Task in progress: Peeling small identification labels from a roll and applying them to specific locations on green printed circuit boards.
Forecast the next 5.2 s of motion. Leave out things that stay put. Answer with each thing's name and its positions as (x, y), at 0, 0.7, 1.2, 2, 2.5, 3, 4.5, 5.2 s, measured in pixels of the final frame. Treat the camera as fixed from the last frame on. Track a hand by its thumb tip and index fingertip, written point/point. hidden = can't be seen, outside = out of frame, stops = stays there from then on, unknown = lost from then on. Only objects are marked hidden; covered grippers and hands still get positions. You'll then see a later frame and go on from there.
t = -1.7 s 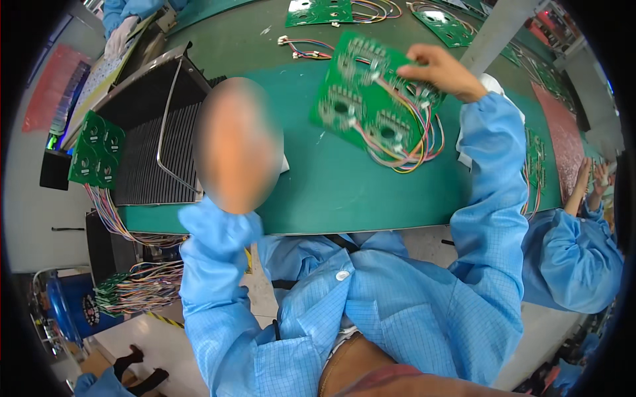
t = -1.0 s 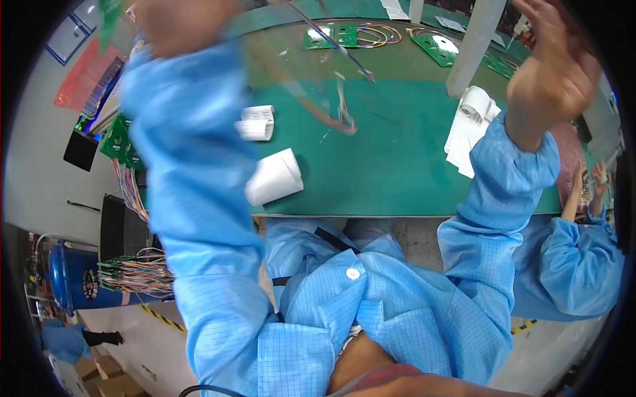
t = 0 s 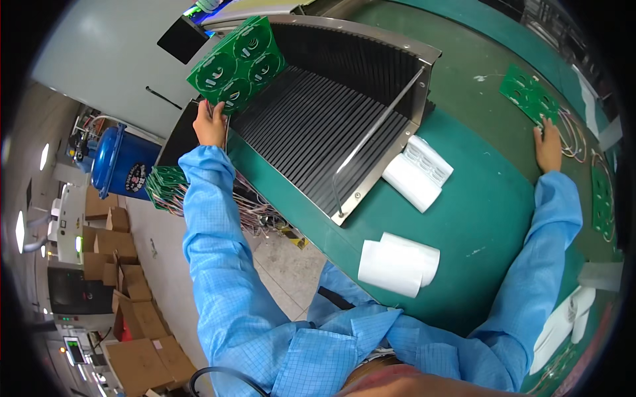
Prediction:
green circuit board panel with wires: (237, 66) (239, 65) (245, 62) (251, 71) stops
green circuit board panel with wires: (529, 95) (527, 92) (563, 114) (500, 278) (497, 275) (497, 275) (497, 275) (481, 265)
white sheet of narrow text labels: (417, 174) (417, 174) (417, 174) (417, 174) (417, 174) (417, 174) (383, 282) (442, 323)
white roll of small square labels: (399, 264) (399, 264) (399, 264) (403, 261) (406, 276) (412, 294) (459, 238) (435, 200)
left hand: (221, 104)/(216, 104) (232, 102)/(220, 104) (224, 108)/(214, 102) (380, 275)/(403, 246) (373, 294)/(404, 290) (386, 260)/(384, 225) (365, 291)/(383, 267) (453, 301)/(456, 285)
right hand: (537, 128)/(545, 117) (532, 120)/(537, 104) (583, 120)/(584, 122) (485, 315)/(492, 300) (439, 277)/(432, 259) (445, 316)/(442, 311) (480, 213)/(484, 185) (496, 299)/(518, 278)

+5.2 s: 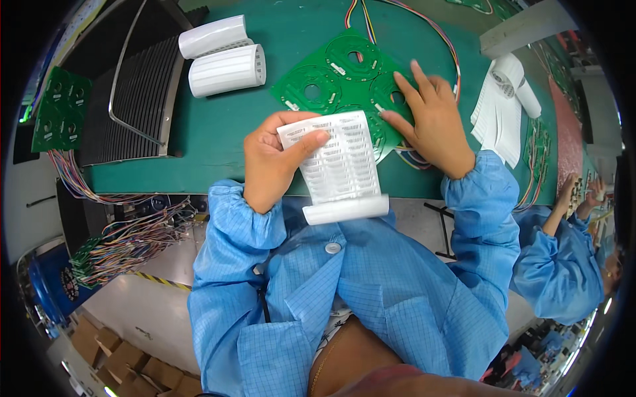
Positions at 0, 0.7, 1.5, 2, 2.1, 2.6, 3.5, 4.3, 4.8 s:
white sheet of narrow text labels: (336, 167) (347, 168) (337, 175) (339, 167) (337, 164) (332, 169) (331, 169) (321, 180) (285, 192)
left hand: (323, 134)/(316, 119) (325, 137)/(321, 125) (322, 141)/(318, 132) (316, 135)/(316, 127) (309, 131)/(311, 124) (304, 130)/(310, 128) (298, 126)/(314, 117) (295, 135)/(307, 138) (244, 149)/(265, 146)
right hand: (396, 112)/(402, 77) (359, 136)/(358, 113) (375, 56)/(377, 56) (367, 61)/(366, 54) (372, 60)/(368, 44) (333, 128)/(336, 115) (411, 108)/(414, 102) (319, 142)/(317, 127) (381, 146)/(381, 140)

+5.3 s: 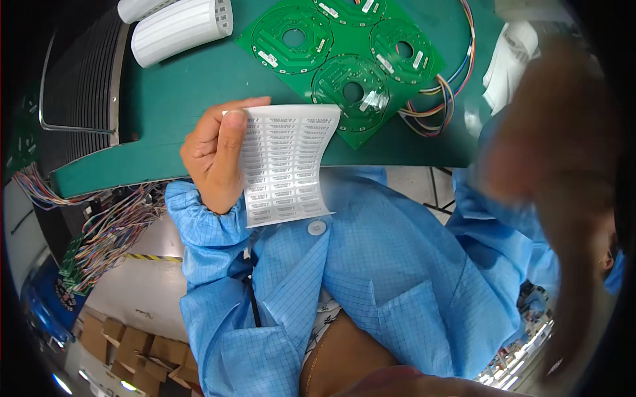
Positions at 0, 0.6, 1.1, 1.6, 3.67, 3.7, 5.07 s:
white sheet of narrow text labels: (285, 164) (292, 163) (311, 136) (311, 148) (275, 168) (265, 168) (242, 147)
left hand: (236, 119)/(259, 111) (250, 115)/(266, 111) (242, 99)/(256, 83) (300, 89)/(288, 80) (270, 129)/(265, 116) (254, 128)/(247, 117) (215, 113)/(200, 108)
right hand: (393, 106)/(390, 79) (423, 85)/(421, 40) unknown

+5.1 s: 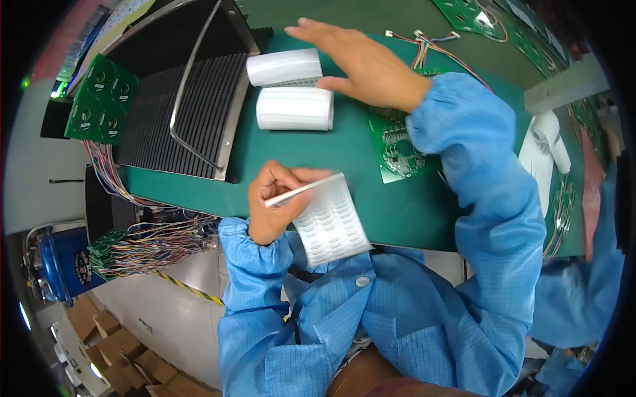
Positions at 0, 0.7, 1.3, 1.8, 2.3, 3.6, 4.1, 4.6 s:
white sheet of narrow text labels: (326, 219) (406, 199) (341, 193) (352, 195) (352, 194) (355, 212) (356, 205) (351, 200)
white roll of small square labels: (291, 93) (368, 226) (392, 233) (396, 232) (398, 231) (385, 244) (388, 242) (386, 237)
left hand: (311, 190)/(301, 182) (320, 158)/(332, 136) (372, 182)/(373, 171) (379, 182)/(378, 174) (379, 178)/(376, 177) (378, 207)/(379, 202) (376, 200)/(377, 197) (371, 193)/(373, 187)
right hand: (326, 67)/(313, 47) (377, 157)/(364, 164) (399, 183)/(395, 162) (403, 186)/(407, 168) (403, 189)/(408, 175) (482, 115)/(478, 113) (462, 131)/(460, 129) (462, 132)/(459, 116)

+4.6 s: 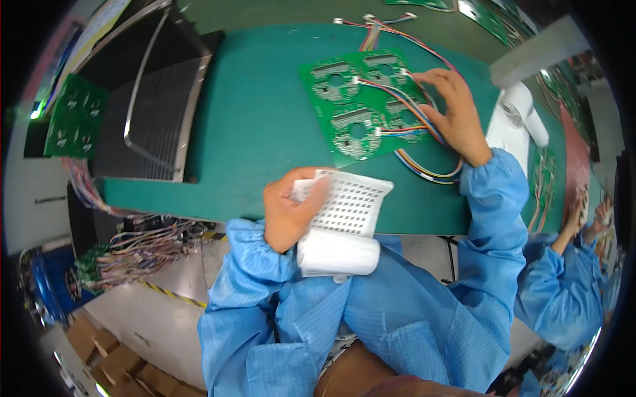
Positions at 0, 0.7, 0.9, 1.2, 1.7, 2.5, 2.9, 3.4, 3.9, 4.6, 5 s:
green circuit board panel with wires: (370, 104) (370, 104) (370, 104) (370, 104) (370, 104) (370, 104) (370, 104) (377, 103) (553, 77) (106, 260) hidden
white sheet of narrow text labels: (302, 189) (304, 186) (303, 184) (260, 175) (269, 181) (257, 101) (259, 97) (205, 91) stops
white roll of small square labels: (344, 224) (345, 225) (342, 225) (314, 202) (319, 204) (227, 117) (225, 116) (232, 114) stops
left hand: (322, 180)/(325, 174) (324, 178)/(327, 174) (323, 176)/(325, 172) (282, 162)/(285, 155) (286, 165)/(290, 157) (192, 104)/(184, 94) (193, 106)/(187, 94) (307, 184)/(298, 142) (466, 189)/(460, 110) (101, 363)/(78, 311) unknown
right hand: (418, 109)/(413, 93) (338, 175)/(338, 162) (338, 169)/(337, 161) (366, 66)/(367, 65) (356, 73)/(361, 69) (399, 67)/(401, 66) (395, 67)/(397, 65) (398, 84)/(422, 91) (489, 132)/(507, 117) outside (386, 32)/(385, 15)

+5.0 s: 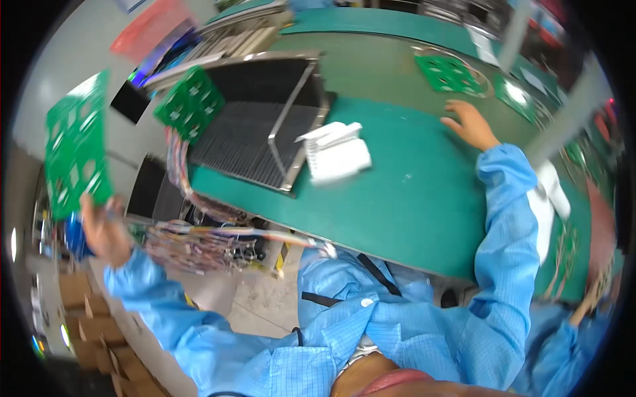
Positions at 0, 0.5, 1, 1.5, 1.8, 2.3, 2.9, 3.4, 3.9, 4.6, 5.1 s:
green circuit board panel with wires: (79, 147) (186, 108) (186, 112) (193, 103) (202, 103) stops
green circuit board panel with wires: (449, 73) (449, 73) (437, 67) (431, 46) (447, 138) (424, 155) stops
white sheet of narrow text labels: (323, 134) (323, 134) (323, 134) (323, 134) (323, 134) (332, 135) (396, 173) (413, 189) (404, 174) (386, 219) (403, 221)
white roll of small square labels: (337, 156) (337, 156) (337, 156) (337, 156) (337, 156) (348, 156) (394, 220) (395, 247) (409, 224) (420, 245) (382, 260)
left hand: (87, 205)/(89, 192) (180, 140)/(178, 139) (185, 145)/(176, 156) (186, 136)/(173, 139) (271, 173)/(285, 158) (329, 147)/(326, 125) (394, 194)/(386, 152) (397, 213)/(398, 179) (390, 181)/(393, 178) (374, 179)/(382, 176) (382, 186)/(382, 178)
right hand: (450, 121)/(451, 107) (477, 100)/(472, 85) (462, 90)/(458, 79) (451, 86)/(449, 69) (458, 189)/(456, 167) (438, 211)/(437, 185) (418, 192)/(413, 165) (429, 171)/(424, 162) (423, 197)/(419, 164) (412, 176)/(415, 145) (406, 193)/(402, 179)

